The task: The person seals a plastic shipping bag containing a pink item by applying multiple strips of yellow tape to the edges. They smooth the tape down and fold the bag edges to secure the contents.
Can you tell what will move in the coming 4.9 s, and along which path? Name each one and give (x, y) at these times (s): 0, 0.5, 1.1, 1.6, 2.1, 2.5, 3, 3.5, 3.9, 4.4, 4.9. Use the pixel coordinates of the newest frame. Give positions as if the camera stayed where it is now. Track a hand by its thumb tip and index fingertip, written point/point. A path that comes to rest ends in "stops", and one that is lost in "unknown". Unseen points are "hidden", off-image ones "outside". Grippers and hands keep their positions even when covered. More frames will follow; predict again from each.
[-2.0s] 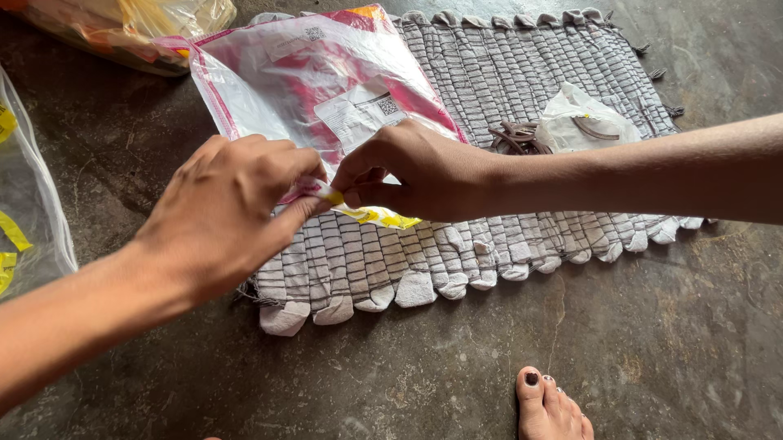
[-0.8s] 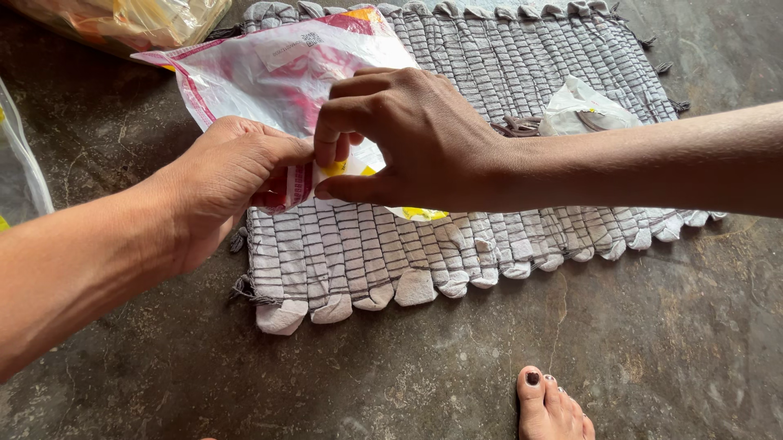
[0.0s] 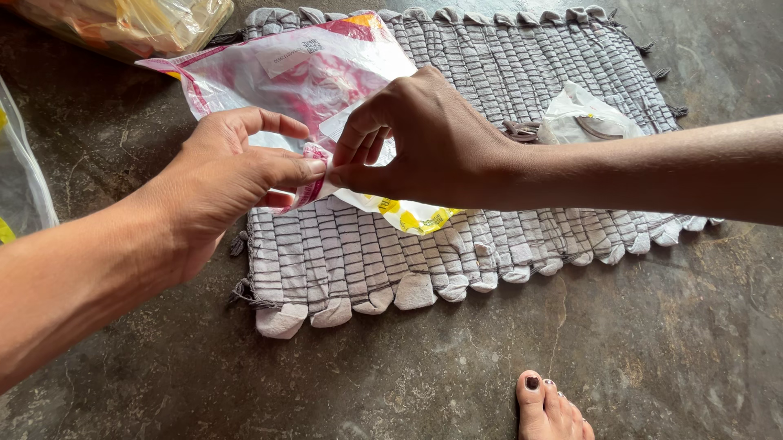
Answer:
pink and white plastic shipping bag: (316, 110) (321, 107) (316, 110) (318, 114) (317, 116) (317, 133) (314, 111) (348, 118) (336, 134) (332, 123) (332, 103)
small yellow tape strip: hidden hidden (345, 164) (342, 172) (338, 180) (254, 195) (348, 173) (316, 151) (317, 168) (332, 166) (307, 126)
left hand: (324, 167)/(313, 138) (323, 175)/(317, 141) (326, 170)/(320, 137) (337, 162)/(331, 138) (317, 172)/(310, 150) (224, 185)/(223, 152) (331, 161)/(331, 168) (268, 140)/(281, 135) (317, 183)/(298, 121) (320, 166)/(329, 185) (268, 115)/(273, 115)
right hand: (336, 176)/(344, 164) (343, 179)/(370, 176) (337, 175)/(351, 165) (356, 160)/(341, 148) (337, 170)/(351, 128) (394, 134)/(405, 110) (344, 206)/(337, 151) (357, 160)/(316, 126) (362, 170)/(322, 141) (365, 202)/(351, 194) (361, 153)/(335, 168)

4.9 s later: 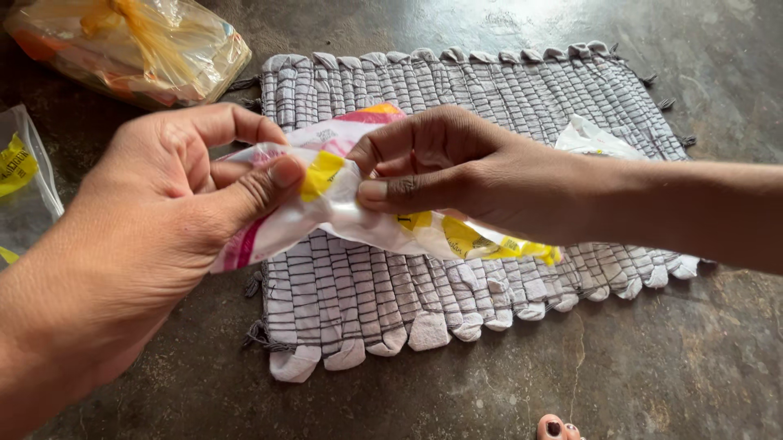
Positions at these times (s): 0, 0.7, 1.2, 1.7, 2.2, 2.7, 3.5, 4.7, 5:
pink and white plastic shipping bag: (345, 153) (337, 163) (320, 138) (343, 149) (337, 162) (339, 183) (327, 182) (326, 184) (335, 195)
small yellow tape strip: (322, 175) (342, 186) (350, 162) (374, 186) (369, 195) (367, 230) (352, 220) (362, 253) (369, 251)
left hand: (286, 165)/(290, 163) (315, 221)/(298, 142) (308, 165)/(284, 101) (314, 172)/(315, 101) (350, 204)/(357, 192) (337, 209)/(360, 206) (320, 208)/(330, 202) (341, 235)/(349, 211) (342, 238)/(343, 222)
right hand: (373, 201)/(347, 213) (358, 194)/(362, 170) (356, 180)/(356, 160) (374, 209)/(359, 152) (370, 201)/(380, 186) (386, 234)/(384, 208) (372, 221)/(352, 203) (353, 238)/(298, 152) (369, 246)/(326, 182)

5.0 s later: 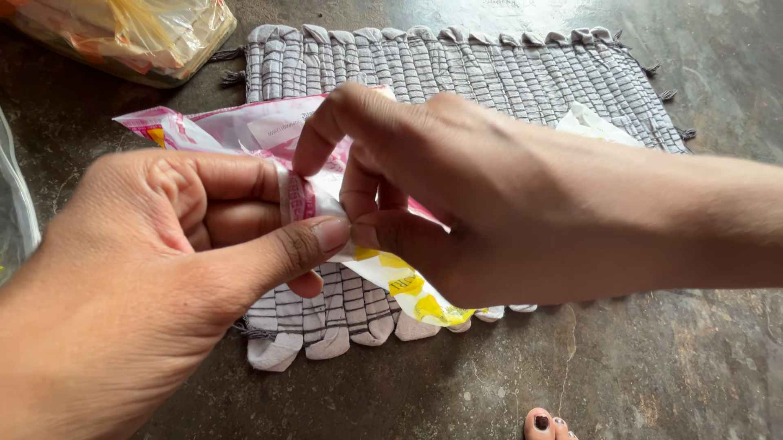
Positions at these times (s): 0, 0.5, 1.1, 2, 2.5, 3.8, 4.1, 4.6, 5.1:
pink and white plastic shipping bag: (324, 183) (292, 168) (319, 168) (313, 182) (313, 185) (334, 200) (331, 201) (310, 254) (310, 254)
small yellow tape strip: (363, 252) (361, 257) (383, 224) (299, 235) (315, 247) (354, 205) (348, 199) outside outside
left hand: (331, 233)/(333, 213) (313, 203)/(357, 226) (344, 188)/(387, 220) (261, 189)/(282, 228) (281, 198)/(295, 239) (301, 150)/(334, 185) (249, 125)/(244, 195) (293, 341)/(290, 209) (210, 233)/(147, 239)
right hand: (364, 246)/(313, 168) (372, 255)/(304, 196) (395, 210)/(362, 173) (341, 242)/(326, 224) (333, 240)/(341, 227) (352, 215)/(374, 189) (356, 199)/(374, 173) (371, 224)/(367, 199) (399, 207)/(400, 161)

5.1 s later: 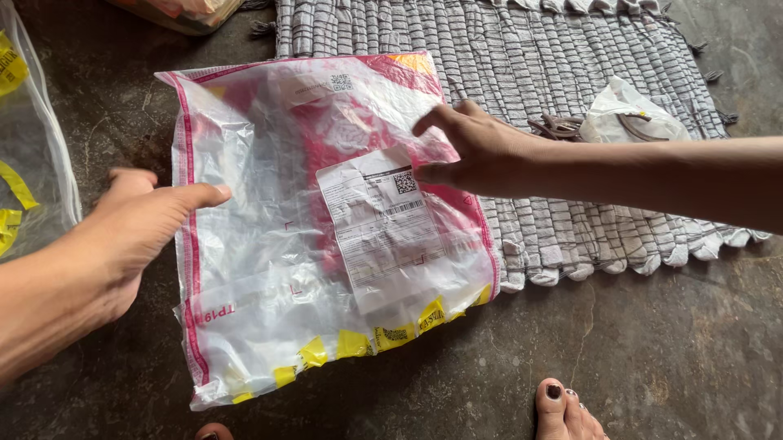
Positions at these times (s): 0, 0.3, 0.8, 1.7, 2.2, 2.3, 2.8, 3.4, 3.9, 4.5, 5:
pink and white plastic shipping bag: (328, 220) (332, 223) (347, 162) (358, 124) (362, 123) (359, 121) (355, 113) (359, 112) (356, 99) (341, 97) (317, 65)
small yellow tape strip: (242, 397) (243, 400) (263, 354) (267, 252) (267, 249) (265, 241) (295, 200) (299, 197) (305, 152) (311, 77) (308, 17)
left hand: (231, 195)/(167, 197) (238, 209)/(243, 205) (267, 127)/(284, 115) (276, 259)/(227, 192) (245, 249)/(256, 229) (253, 237)/(250, 221) (275, 205)/(270, 184) (288, 191)/(287, 152) (269, 140)/(286, 138) (289, 69)/(290, 55) outside
right hand: (420, 181)/(424, 134) (424, 149)/(448, 123) (460, 76)/(448, 77) (387, 168)/(373, 142) (366, 196)/(348, 177) (363, 196)/(345, 176) (306, 234)/(309, 192) (316, 194)/(325, 192) (321, 158)/(329, 149) (313, 72)/(318, 67) (301, 11)/(319, 22)

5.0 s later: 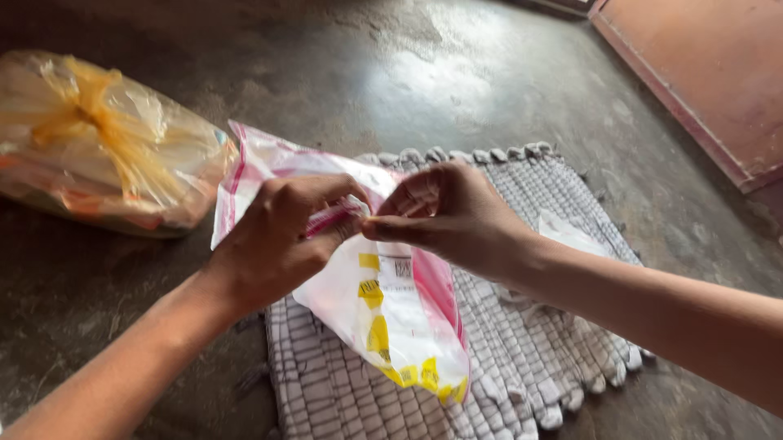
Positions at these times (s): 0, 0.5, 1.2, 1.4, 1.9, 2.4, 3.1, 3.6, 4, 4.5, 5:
pink and white plastic shipping bag: (361, 251) (448, 279) (442, 270) (439, 273) (436, 249) (424, 250) (425, 270) (424, 266) (402, 294) stops
small yellow tape strip: (365, 225) (420, 244) (453, 254) (466, 256) hidden hidden (453, 307) (461, 292) (471, 276) (102, 418) outside
left hand: (364, 218)/(358, 205) (432, 240)/(430, 231) (455, 239)/(440, 243) (449, 233)/(439, 244) (397, 241)/(388, 246) (411, 242)/(396, 250) (451, 296)/(443, 268) (380, 259)/(372, 257) (410, 252)/(402, 264) outside/(28, 387) outside
right hand: (371, 232)/(377, 230) (434, 255)/(449, 234) (480, 240)/(483, 250) (490, 239)/(502, 249) (462, 333)/(470, 332) (480, 334)/(487, 334) (478, 304)/(484, 297) (468, 421)/(500, 416) (503, 287)/(505, 279) (175, 408)/(205, 387) outside

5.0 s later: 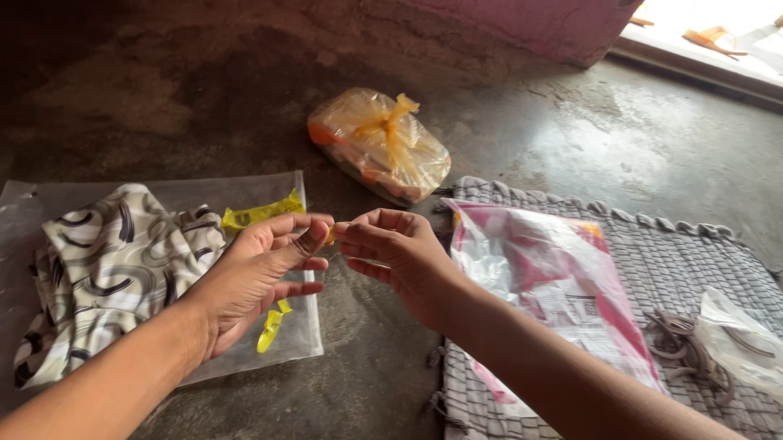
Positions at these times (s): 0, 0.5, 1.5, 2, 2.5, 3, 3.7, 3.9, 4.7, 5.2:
small yellow tape strip: (332, 233) (313, 251) (322, 250) (322, 251) (321, 252) (319, 253) hidden hidden (355, 249) (355, 249)
left hand: (324, 229)/(336, 232) (309, 247)/(315, 252) (315, 249)/(270, 229) (313, 247)/(293, 220) (310, 241)/(274, 201) (304, 255)/(273, 220) (372, 297)/(385, 256) (493, 292)/(499, 287) (487, 393)/(493, 361) (489, 350)/(481, 349)
right hand: (350, 226)/(354, 231) (326, 241)/(327, 249) (329, 249)/(354, 247) (326, 252)/(342, 251) (327, 253)/(344, 249) (335, 252)/(349, 248) (504, 266)/(490, 252) (618, 293)/(615, 298) (568, 355)/(565, 350) (529, 389)/(535, 367)

